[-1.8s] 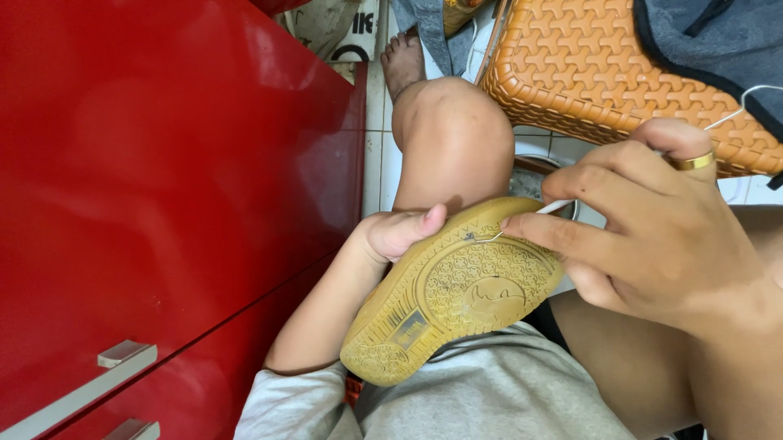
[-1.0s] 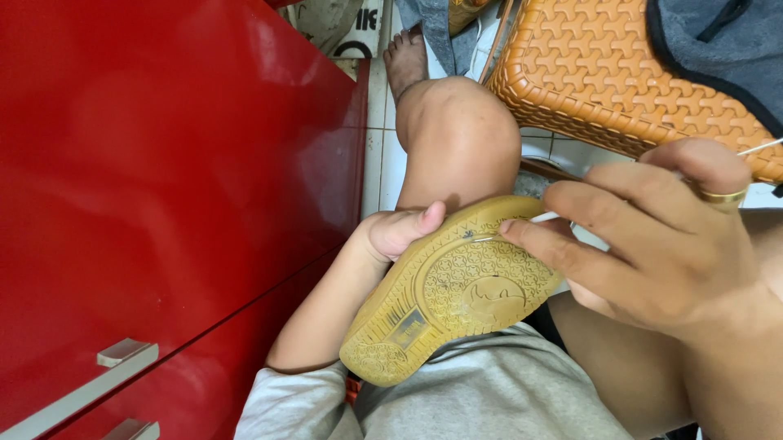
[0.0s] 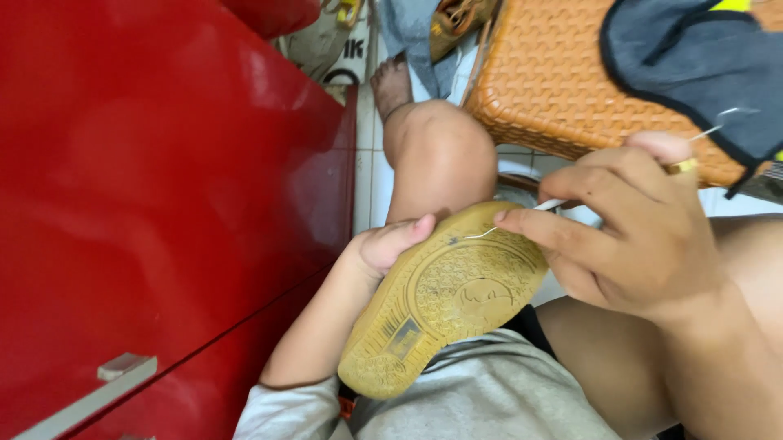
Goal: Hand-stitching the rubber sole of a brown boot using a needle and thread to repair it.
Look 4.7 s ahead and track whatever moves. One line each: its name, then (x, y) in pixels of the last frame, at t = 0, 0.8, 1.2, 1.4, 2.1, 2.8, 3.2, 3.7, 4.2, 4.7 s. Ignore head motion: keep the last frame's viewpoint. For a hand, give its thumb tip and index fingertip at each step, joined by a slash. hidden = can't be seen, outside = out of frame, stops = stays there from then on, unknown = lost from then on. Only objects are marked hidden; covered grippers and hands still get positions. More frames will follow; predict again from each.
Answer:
brown boot with tan rubber sole: (443, 297) (661, 118) (695, 143) (661, 143) (698, 101) (608, 33) (586, 34) (541, 54) (600, 37) (581, 85)
double-ended metal pick needle: (548, 205) outside outside outside outside (752, 83) (768, 21) (691, 27) (650, 20) (626, 60)
left hand: (432, 218)/(474, 251) outside outside outside outside outside outside outside outside outside
right hand: (555, 221)/(503, 216) outside outside outside outside outside outside (755, 33)/(739, 18) (709, 28)/(693, 13) (677, 61)/(655, 48)

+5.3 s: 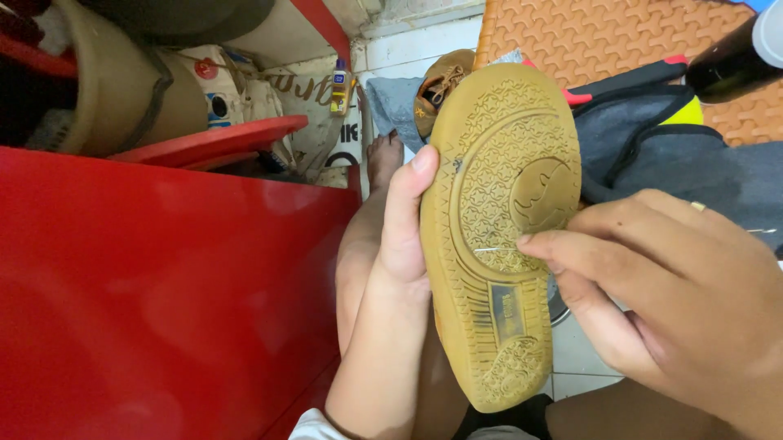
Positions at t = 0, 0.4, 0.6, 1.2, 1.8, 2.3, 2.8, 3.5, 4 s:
double-ended metal pick needle: (504, 248) (508, 250) (510, 247) (511, 251) (514, 247) (512, 251) (510, 256) (516, 260) (508, 256)
right hand: (559, 256)/(526, 239) (568, 251)/(530, 242) (564, 245)/(532, 238) (574, 251)/(533, 240) (576, 254)/(534, 237) (577, 253)/(533, 238) (573, 253)/(532, 246) (576, 254)/(534, 248) (571, 251)/(526, 243)

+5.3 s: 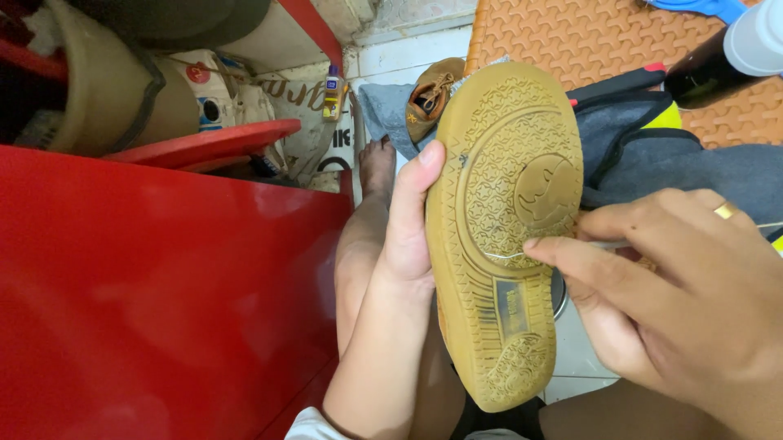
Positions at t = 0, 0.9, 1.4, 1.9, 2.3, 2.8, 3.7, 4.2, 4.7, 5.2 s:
double-ended metal pick needle: (514, 255) (517, 250) (517, 246) (515, 250) (517, 251) (529, 238) (520, 242) (522, 245) (524, 236) (643, 164)
left hand: (434, 150)/(500, 135) (433, 150)/(500, 132) (436, 150)/(502, 135) (435, 148)/(500, 134) (436, 150)/(499, 134) (435, 148)/(509, 134) (435, 149)/(504, 135) (434, 148)/(509, 135) (435, 147)/(508, 133) (417, 143)/(482, 123)
right hand: (575, 253)/(533, 242) (575, 251)/(536, 236) (574, 249)/(535, 232) (573, 251)/(536, 237) (576, 243)/(537, 238) (583, 236)/(551, 229) (572, 237)/(543, 232) (573, 240)/(543, 233) (571, 236)/(542, 225) (664, 173)/(642, 148)

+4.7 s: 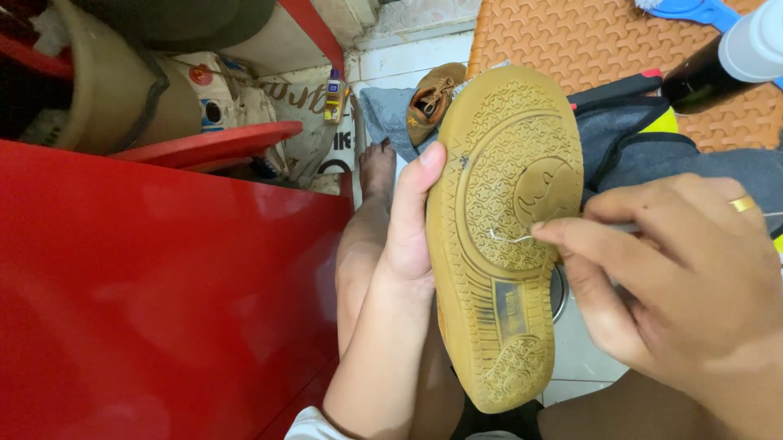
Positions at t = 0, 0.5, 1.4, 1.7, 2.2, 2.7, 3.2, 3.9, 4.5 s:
brown boot with tan rubber sole: (503, 236) (490, 231) (488, 223) (494, 222) (500, 223) (498, 221) (500, 222) (491, 217) (492, 218)
double-ended metal pick needle: (522, 238) (640, 170) (668, 145) (576, 180) (560, 175) (550, 177) (553, 171) (503, 224) (500, 231)
left hand: (436, 150)/(507, 137) (418, 146)/(482, 128) (406, 147)/(474, 123) (415, 155)/(485, 127) (424, 157)/(490, 133) (419, 153)/(488, 131) (426, 153)/(490, 131) (417, 153)/(492, 130) (421, 151)/(498, 133)
right hand: (569, 239)/(541, 228) (661, 178)/(639, 154) (680, 155)/(663, 132) (623, 194)/(606, 185) (605, 191)/(587, 184) (598, 195)/(574, 184) (606, 186)/(580, 179) (555, 234)/(526, 226) (548, 240)/(521, 231)

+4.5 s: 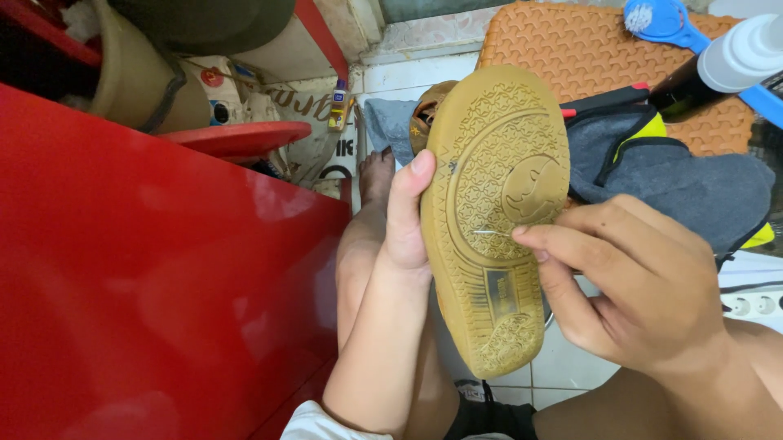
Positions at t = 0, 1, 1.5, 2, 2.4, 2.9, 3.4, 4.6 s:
right hand: (545, 242)/(520, 232) (553, 237)/(529, 233) (555, 236)/(529, 235) (557, 240)/(531, 236) (558, 239)/(531, 235) (550, 235)/(530, 230) (553, 227)/(527, 227) (546, 228)/(524, 228)

